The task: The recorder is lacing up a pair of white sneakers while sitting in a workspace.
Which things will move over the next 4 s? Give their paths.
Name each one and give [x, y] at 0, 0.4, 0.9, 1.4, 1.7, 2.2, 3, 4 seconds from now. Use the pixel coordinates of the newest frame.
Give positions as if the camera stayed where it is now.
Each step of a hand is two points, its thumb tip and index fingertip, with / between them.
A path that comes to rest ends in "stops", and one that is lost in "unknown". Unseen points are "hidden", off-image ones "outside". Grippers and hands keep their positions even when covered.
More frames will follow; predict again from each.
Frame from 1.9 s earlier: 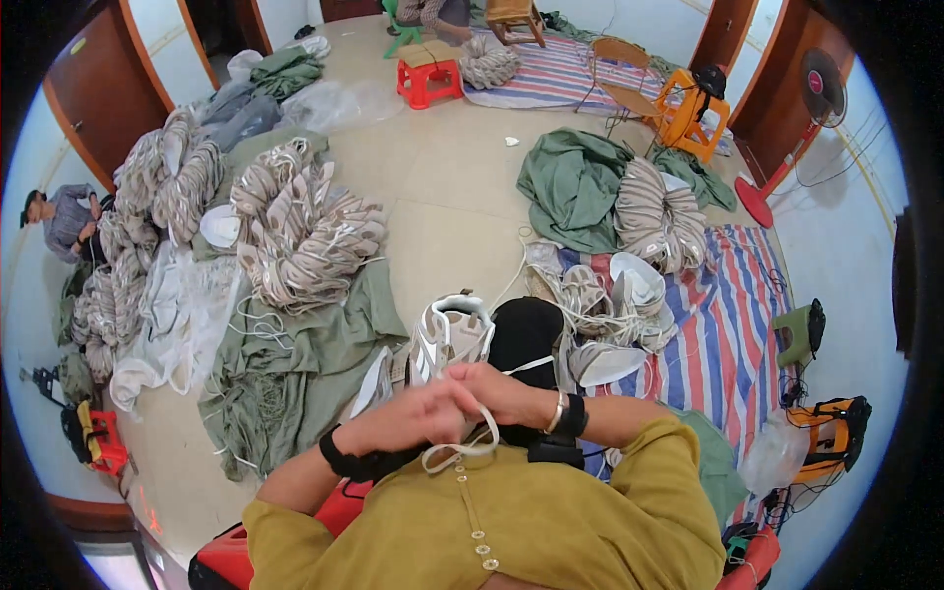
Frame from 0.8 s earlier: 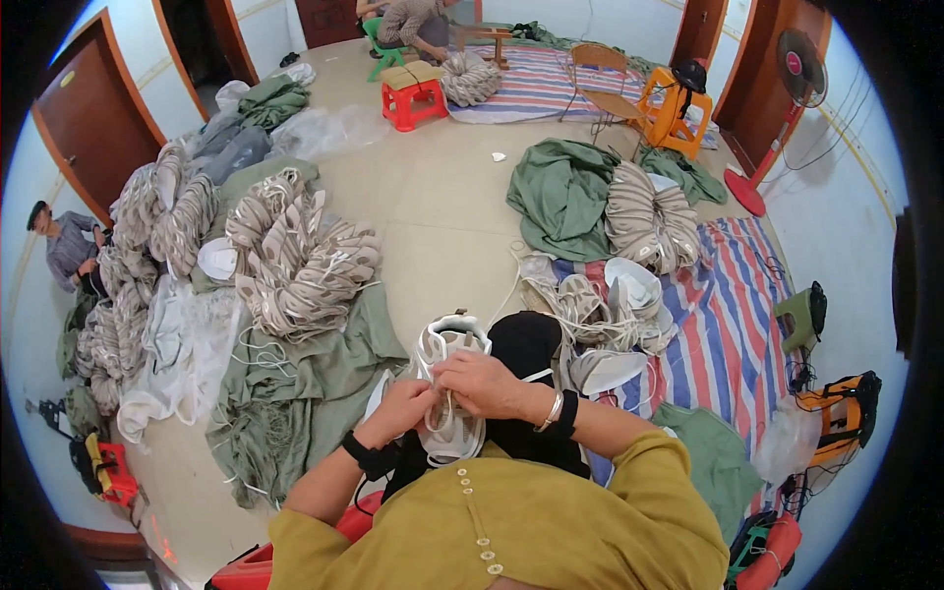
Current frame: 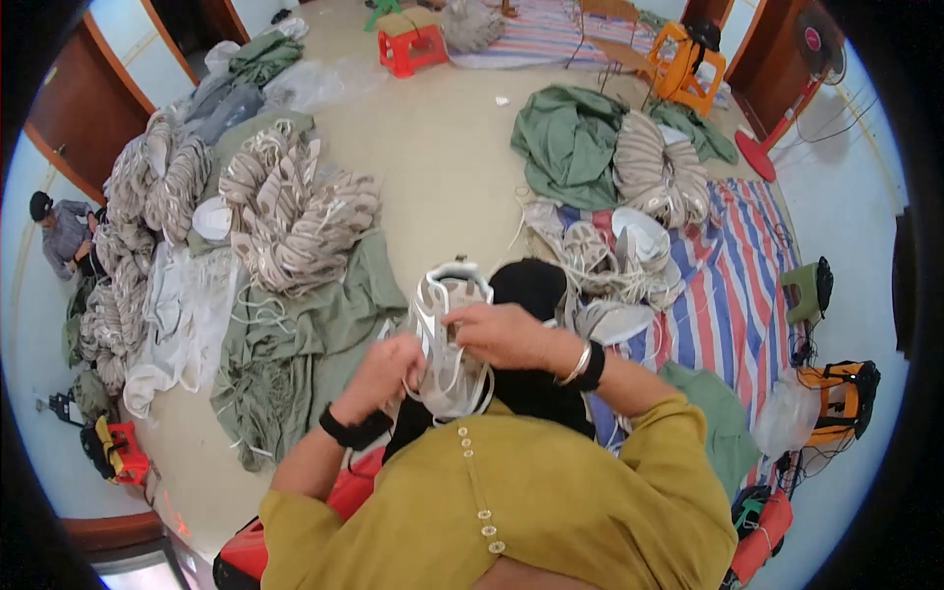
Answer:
white shoelace: [450, 369] [485, 332] [466, 344] [472, 339] [470, 343] [473, 340] [464, 343] [460, 341]
left hand: [416, 342]/[416, 368] [403, 328]/[408, 320] [424, 314]/[427, 331] [351, 281]/[378, 291] [338, 278]/[366, 289] [337, 278]/[361, 284] [379, 287]/[392, 290] [420, 288]/[437, 289]
right hand: [477, 347]/[474, 343] [584, 219]/[580, 214] [489, 353]/[483, 343] [488, 350]/[487, 340] [486, 363]/[491, 358] [504, 357]/[494, 346] [471, 370]/[473, 371] [483, 315]/[484, 328]

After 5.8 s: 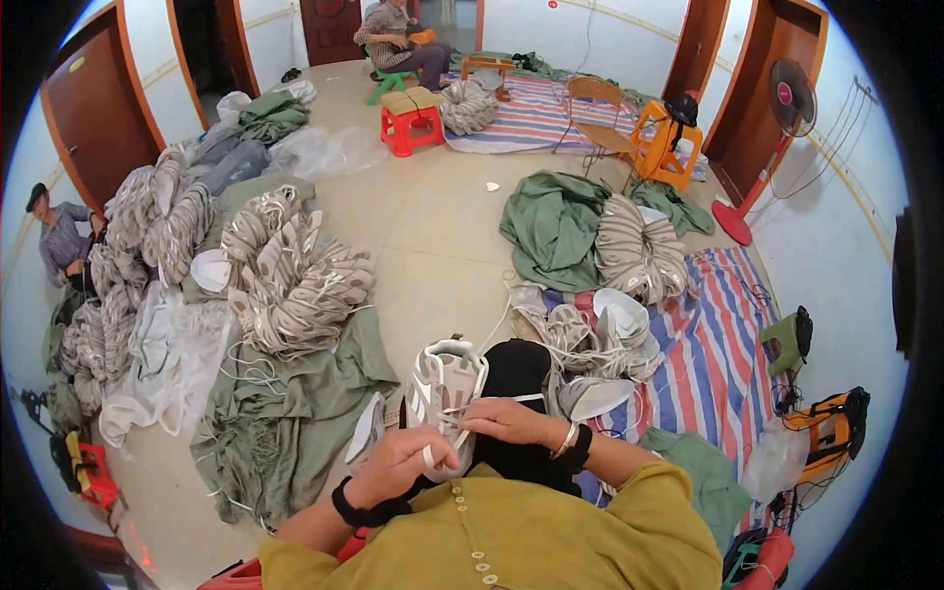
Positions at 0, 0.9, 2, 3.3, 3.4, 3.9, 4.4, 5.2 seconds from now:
white and beige sneaker: [447, 401] [447, 397] [451, 373] [452, 367] [450, 372] [441, 407] [444, 407] [451, 402]
white shoelace: [448, 431] [474, 407] [475, 387] [477, 384] [472, 386] [454, 403] [457, 406] [452, 392]
left hand: [442, 448]/[451, 457] [479, 460]/[468, 476] [461, 413]/[460, 397] [441, 396]/[427, 391] [439, 395]/[428, 392] [428, 409]/[421, 402] [431, 416]/[425, 412] [443, 404]/[437, 395]
right hand: [465, 428]/[467, 427] [483, 427]/[472, 426] [519, 300]/[513, 286] [474, 329]/[476, 325] [472, 328]/[476, 326] [461, 354]/[469, 352] [469, 369]/[468, 362] [461, 399]/[455, 391]

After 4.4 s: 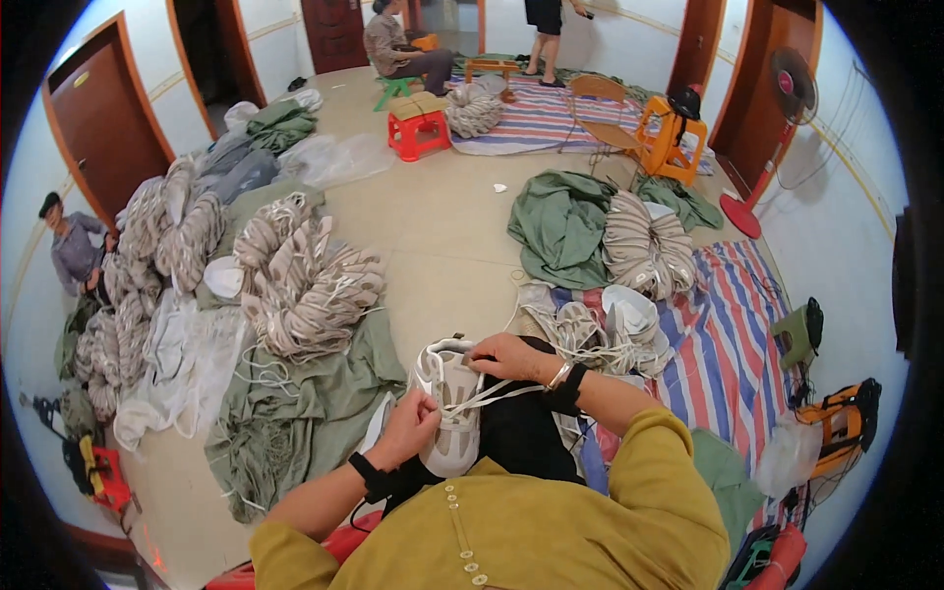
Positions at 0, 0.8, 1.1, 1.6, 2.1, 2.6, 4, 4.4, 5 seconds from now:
left hand: [438, 415]/[431, 411] [449, 402]/[443, 394] [451, 403]/[444, 395] [451, 411]/[445, 400] [452, 409]/[446, 405] [440, 415]/[434, 413] [457, 423]/[447, 404] stops
right hand: [474, 367]/[473, 361] [466, 397]/[460, 390] [463, 397]/[464, 390] [464, 384]/[467, 379] [478, 406]/[474, 396] [490, 427]/[490, 421] [473, 418]/[483, 425] [458, 413]/[467, 405] [468, 430]/[479, 427]

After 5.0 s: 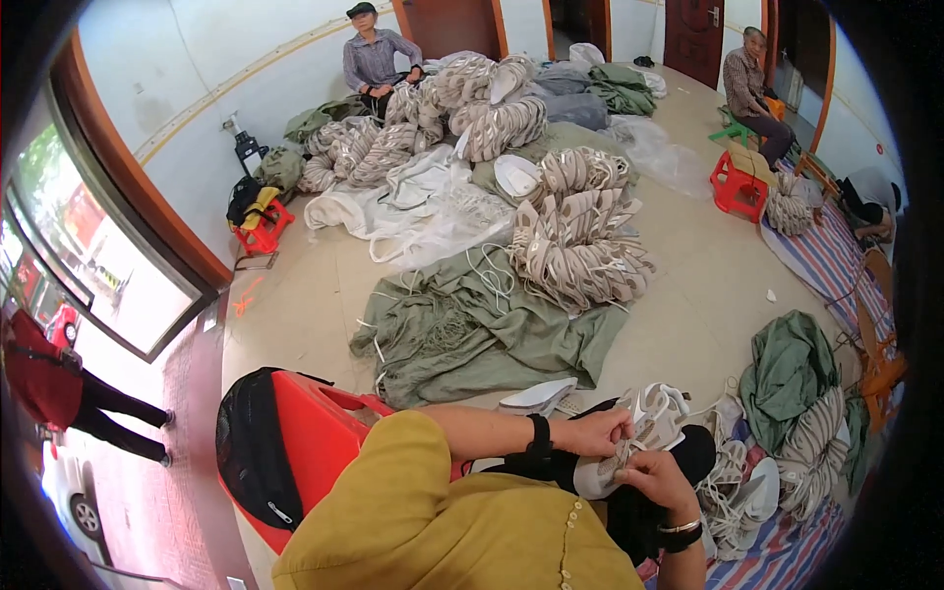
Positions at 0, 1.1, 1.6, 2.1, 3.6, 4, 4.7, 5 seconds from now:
white shoelace: [631, 447] [654, 415] [653, 414] [672, 480] [660, 469] [669, 474] [654, 462] [673, 480]
left hand: [616, 452]/[628, 435] [640, 427]/[637, 427] [639, 417]/[639, 422] [634, 405]/[637, 427] [637, 409]/[634, 424] [632, 401]/[637, 424] [629, 408]/[630, 425] [634, 409]/[635, 425]
right hand: [624, 469]/[630, 474] [624, 450]/[627, 435] [613, 446]/[622, 436] [608, 447]/[614, 440] [594, 459]/[600, 451] [607, 444]/[616, 435] [585, 468]/[590, 461] [615, 445]/[620, 441]

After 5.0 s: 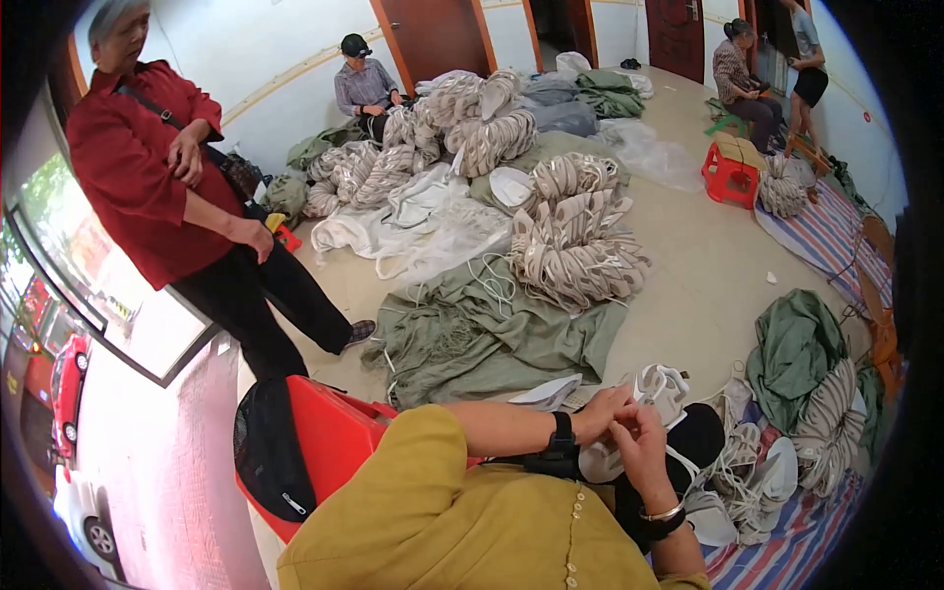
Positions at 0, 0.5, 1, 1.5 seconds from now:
right hand: [614, 425]/[619, 420] [613, 431]/[618, 422] [593, 454]/[596, 444] [600, 448]/[606, 438]

